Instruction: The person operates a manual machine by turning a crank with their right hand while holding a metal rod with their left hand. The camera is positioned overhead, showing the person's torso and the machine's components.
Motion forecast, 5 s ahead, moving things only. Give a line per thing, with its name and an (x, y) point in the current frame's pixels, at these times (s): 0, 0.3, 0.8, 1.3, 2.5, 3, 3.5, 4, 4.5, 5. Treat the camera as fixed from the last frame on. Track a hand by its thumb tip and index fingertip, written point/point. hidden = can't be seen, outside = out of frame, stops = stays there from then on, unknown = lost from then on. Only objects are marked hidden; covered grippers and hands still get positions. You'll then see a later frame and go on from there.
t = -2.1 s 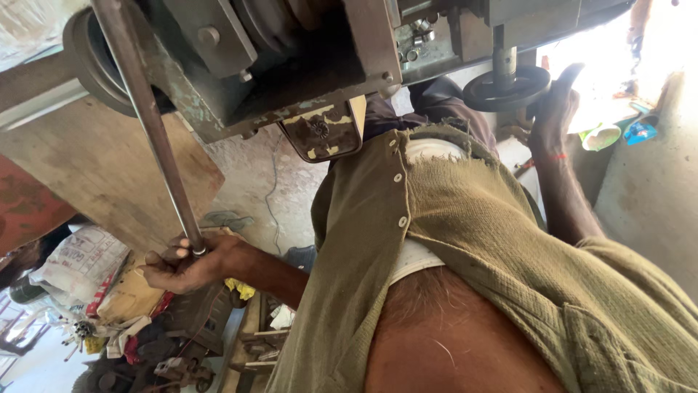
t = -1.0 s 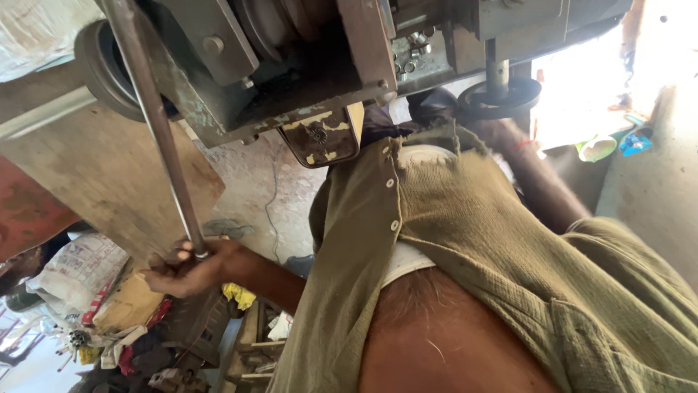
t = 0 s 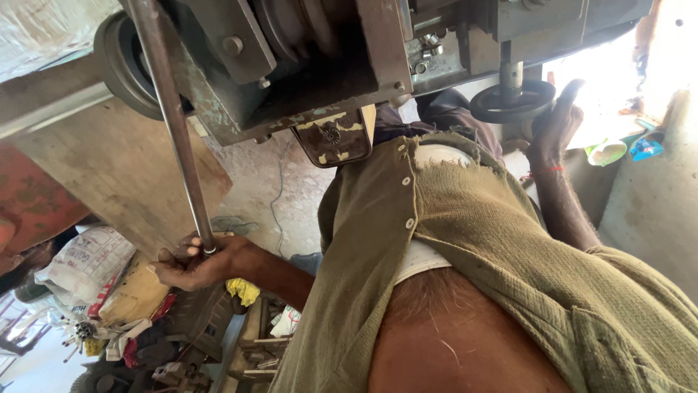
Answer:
long metal lever rod: (174, 124) (174, 125) (174, 120) (178, 126) (186, 130) (185, 130) (187, 129) (180, 132) (192, 133) (197, 132)
black crank handwheel: (511, 102) (512, 101) (513, 101) (505, 100) (516, 103) (520, 101) (520, 98) (513, 99) (522, 100) (526, 96)
left hand: (155, 273)/(164, 252) (154, 274)/(163, 253) (160, 270)/(164, 249) (158, 272)/(172, 245) (156, 272)/(170, 250) (162, 271)/(170, 249) (189, 246)/(169, 257) (155, 272)/(167, 246) (158, 268)/(168, 247) (176, 248)/(165, 252)
right hand: (583, 82)/(532, 98) (587, 83)/(532, 93) (479, 115)/(477, 112) (479, 114)/(482, 106) (588, 86)/(534, 100) (601, 76)/(543, 88) (495, 120)/(493, 118) (475, 119)/(473, 121) (505, 132)/(499, 128) (568, 95)/(535, 106)

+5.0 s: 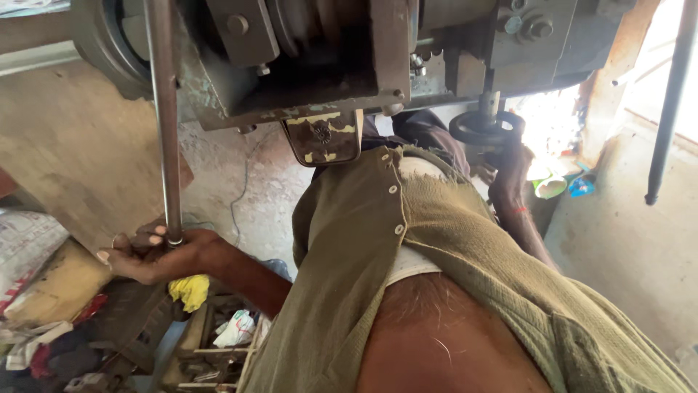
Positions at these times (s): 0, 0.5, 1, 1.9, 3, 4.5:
long metal lever rod: (167, 120) (167, 130) (164, 130) (160, 126) (155, 124) (153, 116)
left hand: (128, 244)/(111, 247) (102, 268)/(120, 246) (120, 266)/(95, 251) (113, 268)/(125, 242) (107, 270)/(108, 239) (118, 266)/(123, 240)
right hand: (522, 131)/(493, 137) (548, 116)/(501, 118) (550, 111)/(503, 124) (467, 135)/(461, 134) (543, 127)/(500, 126) (463, 132)/(461, 125)

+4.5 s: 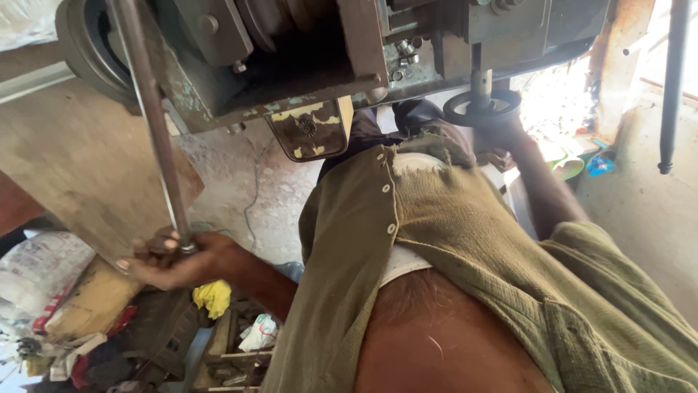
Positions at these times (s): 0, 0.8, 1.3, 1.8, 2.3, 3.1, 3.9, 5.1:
left hand: (134, 269)/(137, 244) (118, 268)/(127, 245) (119, 271)/(126, 246) (124, 268)/(126, 247) (120, 269)/(118, 247) (123, 274)/(119, 251) (158, 234)/(130, 256) (128, 274)/(127, 254)
right hand: (468, 115)/(465, 108) (492, 127)/(475, 133) (551, 92)/(504, 114) (490, 122)/(483, 133) (470, 140)/(463, 132) (470, 116)/(465, 113) (553, 95)/(502, 105) (478, 119)/(474, 115)

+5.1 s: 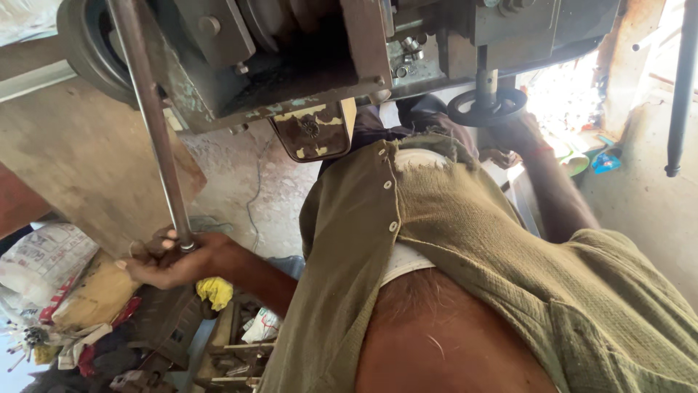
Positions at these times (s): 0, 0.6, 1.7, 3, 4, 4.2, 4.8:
right hand: (483, 116)/(479, 112) (464, 123)/(461, 130) (493, 117)/(484, 122) (468, 109)/(465, 108) (560, 88)/(515, 116) (525, 105)/(500, 131) (457, 134)/(451, 131)

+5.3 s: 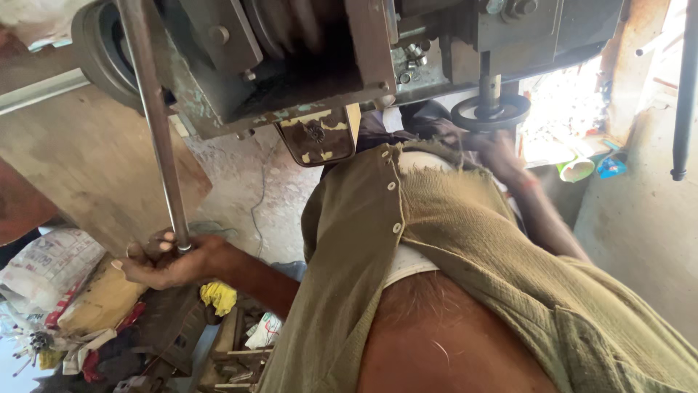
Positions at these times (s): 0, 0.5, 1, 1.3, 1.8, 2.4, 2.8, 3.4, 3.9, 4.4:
left hand: (121, 268)/(133, 247) (144, 247)/(121, 254) (123, 268)/(132, 242) (127, 268)/(132, 243) (123, 269)/(130, 246) (126, 268)/(139, 247) (120, 266)/(133, 245) (131, 274)/(130, 246) (122, 270)/(126, 244) (122, 266)/(127, 246)
right hand: (479, 134)/(474, 124) (520, 107)/(491, 119) (561, 89)/(508, 101) (560, 86)/(510, 104) (476, 111)/(472, 109) (484, 116)/(482, 107) (502, 105)/(498, 104) (559, 93)/(510, 104) (561, 89)/(515, 118) (510, 112)/(498, 119)

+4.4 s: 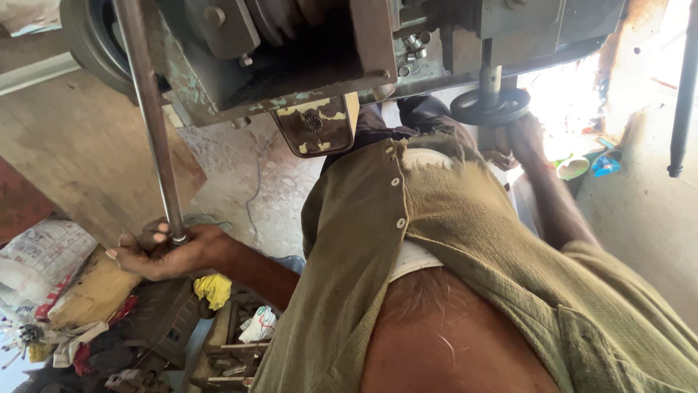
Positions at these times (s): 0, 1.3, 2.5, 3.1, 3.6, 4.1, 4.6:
left hand: (118, 259)/(123, 239) (120, 261)/(124, 239) (114, 262)/(115, 239) (131, 262)/(141, 240) (118, 263)/(124, 239) (123, 264)/(126, 237) (148, 241)/(118, 252)
right hand: (509, 110)/(498, 117) (531, 97)/(505, 105) (467, 106)/(463, 112) (487, 107)/(484, 106) (468, 114)/(464, 109) (559, 95)/(511, 103) (563, 83)/(512, 99)

